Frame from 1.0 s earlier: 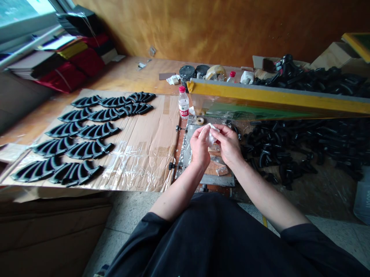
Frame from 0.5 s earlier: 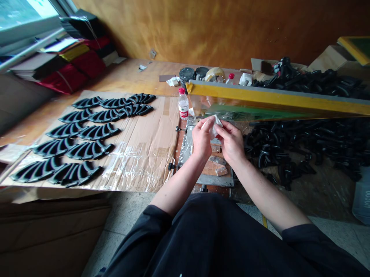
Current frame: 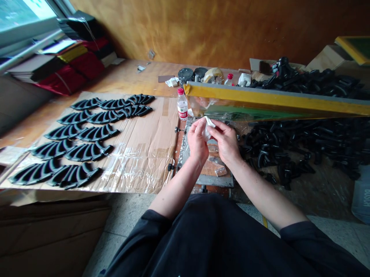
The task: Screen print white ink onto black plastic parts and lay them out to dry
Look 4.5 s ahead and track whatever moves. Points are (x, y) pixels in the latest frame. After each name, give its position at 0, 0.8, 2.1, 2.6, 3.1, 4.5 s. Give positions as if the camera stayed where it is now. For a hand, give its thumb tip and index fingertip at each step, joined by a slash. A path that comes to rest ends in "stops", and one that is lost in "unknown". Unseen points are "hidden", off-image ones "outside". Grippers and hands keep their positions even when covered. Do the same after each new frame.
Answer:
white wiping tissue: (208, 128) (217, 140) (246, 134) hidden hidden hidden
printing screen frame with yellow tape: (272, 106) (272, 106) (272, 106) (272, 106) (272, 106) (232, 152)
right hand: (208, 127)/(208, 120) (224, 139)/(224, 135) (251, 134)/(252, 132) unknown

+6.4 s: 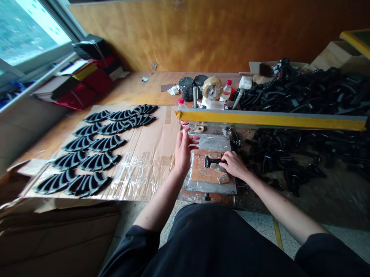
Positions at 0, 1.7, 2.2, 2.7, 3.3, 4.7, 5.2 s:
white wiping tissue: hidden (250, 106) (230, 130) (194, 171) (188, 166) (248, 150) (241, 146)
printing screen frame with yellow tape: (257, 121) (244, 126) stops
curved black plastic part: (214, 161) hidden (200, 173) (194, 180) (197, 179) hidden hidden
right hand: (222, 160)/(225, 159) (233, 120)/(233, 120) unknown

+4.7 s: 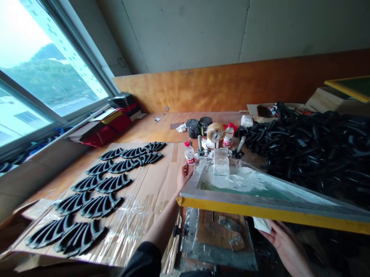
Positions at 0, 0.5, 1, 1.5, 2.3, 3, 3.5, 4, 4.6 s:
white wiping tissue: (262, 225) (249, 221) (235, 217) (237, 238) (229, 229) (227, 224) (226, 221) (218, 237) (218, 237)
printing screen frame with yellow tape: (251, 192) (251, 192) (251, 192) (251, 192) (251, 192) (251, 192) (251, 192) (267, 207) (239, 227)
small clear bottle with red cap: hidden (187, 149) (179, 205) (211, 223) (197, 211) (189, 152) (190, 155) stops
ink-stained block squeegee: (221, 162) (221, 162) (221, 162) (221, 162) (221, 162) (221, 162) (221, 162) (221, 162) (221, 182)

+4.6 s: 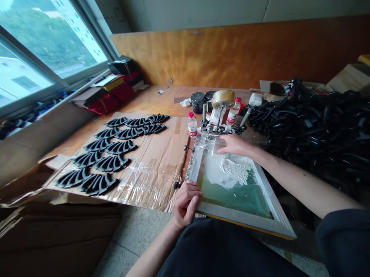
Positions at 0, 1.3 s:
printing screen frame with yellow tape: (230, 182) (276, 151)
ink-stained block squeegee: (220, 145) (230, 132)
left hand: (196, 198)/(204, 197) (203, 124)/(214, 131)
right hand: (219, 151)/(220, 144) (246, 160)/(247, 164)

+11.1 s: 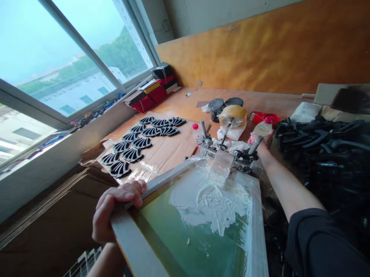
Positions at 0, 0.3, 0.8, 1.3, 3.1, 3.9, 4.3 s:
printing screen frame with yellow tape: (197, 223) (183, 229) (163, 241) (159, 236) (184, 227) (203, 201) (179, 233)
red-capped bottle of yellowish solvent: hidden (279, 147) (173, 221) (194, 234) (291, 175) (259, 127) (247, 130)
left hand: (108, 202)/(131, 200) (111, 213)/(132, 212) (115, 228)/(126, 232) (114, 232)/(125, 234) (109, 209)/(125, 215) (112, 180)/(131, 183) (115, 216)/(131, 222)

